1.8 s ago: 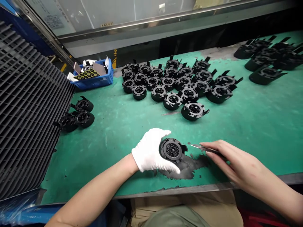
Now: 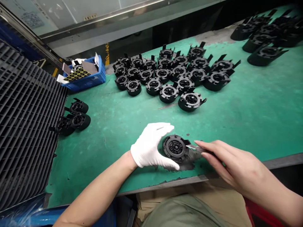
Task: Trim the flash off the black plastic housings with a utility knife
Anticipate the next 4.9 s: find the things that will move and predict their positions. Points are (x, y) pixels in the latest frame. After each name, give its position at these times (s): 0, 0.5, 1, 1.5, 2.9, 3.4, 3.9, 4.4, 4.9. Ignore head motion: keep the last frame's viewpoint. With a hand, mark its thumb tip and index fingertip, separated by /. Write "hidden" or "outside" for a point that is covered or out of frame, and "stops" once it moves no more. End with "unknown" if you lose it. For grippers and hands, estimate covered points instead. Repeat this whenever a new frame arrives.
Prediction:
black plastic housing: (175, 148) (176, 156) stops
metal utility knife: (199, 149) (197, 153) (192, 151) (190, 151) (190, 150) (193, 150) (192, 153) (194, 156) (193, 157)
left hand: (181, 175)/(175, 134) (182, 183)/(180, 141) (185, 179)/(177, 151) (186, 182)/(178, 152) (183, 181)/(180, 145) (187, 182)/(183, 151) (187, 183)/(181, 152) (185, 182)/(182, 147) (186, 181)/(183, 148)
right hand: (205, 155)/(192, 141) (205, 155)/(193, 148) (205, 147)/(184, 147) (205, 147)/(186, 149) (204, 146)/(187, 147) (212, 146)/(191, 146) (213, 156)/(191, 150) (209, 161)/(192, 152) (222, 167)/(190, 156)

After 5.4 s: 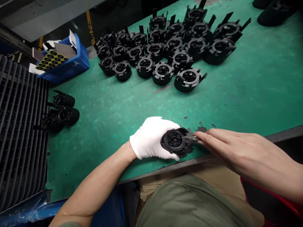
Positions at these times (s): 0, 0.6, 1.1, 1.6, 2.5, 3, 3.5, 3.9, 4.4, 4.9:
black plastic housing: (174, 141) (175, 141) (175, 141) (174, 133) stops
metal utility knife: (193, 137) (192, 137) (191, 140) (196, 137) (188, 132) (196, 133) (205, 120) (194, 133) (189, 133) (195, 129)
left hand: (185, 165)/(181, 132) (185, 165)/(181, 131) (186, 164)/(181, 133) (184, 158)/(165, 127) (187, 150)/(179, 130) (186, 149)/(178, 129) (187, 151)/(176, 127) (184, 155)/(177, 120) (186, 155)/(177, 130) (186, 155)/(178, 125)
right hand: (216, 142)/(192, 137) (224, 145)/(191, 137) (223, 149)/(184, 136) (213, 140)/(197, 130) (207, 134)/(194, 135) (212, 136)/(195, 128) (202, 126)/(196, 112) (203, 136)/(192, 134) (214, 140)/(191, 134) unknown

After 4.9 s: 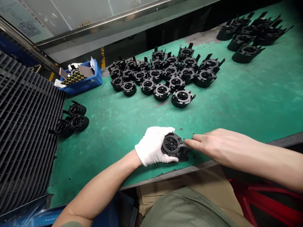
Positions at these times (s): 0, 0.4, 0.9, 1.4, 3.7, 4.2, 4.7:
black plastic housing: (172, 144) (171, 144) (173, 146) (173, 147) (179, 152) (178, 150) (172, 144)
metal utility knife: (190, 141) (195, 137) (188, 151) (185, 152) (208, 137) (207, 165) (192, 147)
left hand: (182, 164)/(175, 136) (184, 166)/(172, 133) (185, 164)/(169, 140) (184, 158)/(171, 142) (188, 171)/(183, 138) (190, 168)/(181, 143) (185, 166)/(160, 141)

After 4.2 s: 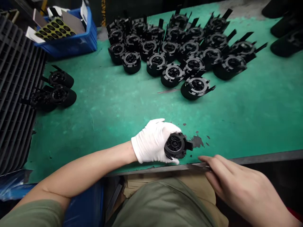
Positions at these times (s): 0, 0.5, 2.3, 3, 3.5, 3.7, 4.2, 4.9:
black plastic housing: (175, 145) (170, 137) (172, 143) (171, 139) (172, 138) stops
metal utility knife: (204, 165) (193, 145) (185, 148) (188, 147) (185, 145) (184, 144) stops
left hand: (184, 165)/(180, 137) (179, 162)/(158, 132) (177, 166)/(177, 132) (179, 158)/(174, 127) (180, 158)/(175, 137) (180, 157)/(176, 135) (178, 156)/(177, 130) (180, 154)/(176, 129)
right hand: (208, 167)/(200, 162) (194, 153)/(187, 137) (201, 147)/(195, 133) (199, 152)/(187, 141) (205, 153)/(188, 146) (204, 155)/(187, 146) (207, 151)/(191, 142) (204, 151)/(190, 149)

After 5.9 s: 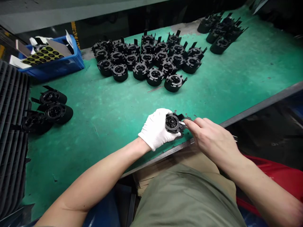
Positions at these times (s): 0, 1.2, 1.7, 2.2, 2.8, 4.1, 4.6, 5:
black plastic housing: (172, 122) (173, 129) (173, 130) (173, 128) (173, 127) (170, 128) stops
metal utility knife: (184, 124) (185, 129) (183, 130) (184, 127) (184, 124) (181, 121) (181, 121) (187, 110)
left hand: (179, 134)/(171, 115) (179, 146)/(181, 112) (180, 145)/(179, 116) (182, 144)/(180, 112) (182, 148)/(177, 111) (187, 149)/(172, 126) stops
right hand: (197, 129)/(184, 124) (200, 130)/(180, 124) (207, 134)/(180, 126) unknown

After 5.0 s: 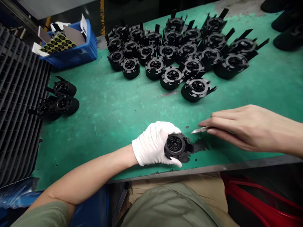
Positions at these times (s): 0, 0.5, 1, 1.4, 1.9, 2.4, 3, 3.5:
black plastic housing: (176, 146) (174, 144) (172, 139) (172, 137) (172, 138) (173, 138) (172, 134) (171, 134)
metal utility knife: (203, 129) (185, 168) (197, 159) (193, 144) (189, 143) (187, 142) (196, 146) (187, 140)
left hand: (188, 179)/(180, 142) (188, 177)/(179, 139) (186, 168)/(173, 138) (183, 159)/(170, 127) (178, 151)/(174, 130) (178, 151)/(175, 134) (179, 153)/(164, 136) (182, 155)/(173, 122)
right hand: (208, 132)/(199, 131) (184, 171)/(181, 148) (200, 162)/(190, 143) (200, 150)/(191, 134) (220, 158)/(191, 138) (218, 157)/(190, 139) (205, 150)/(194, 136) (206, 148)/(188, 137)

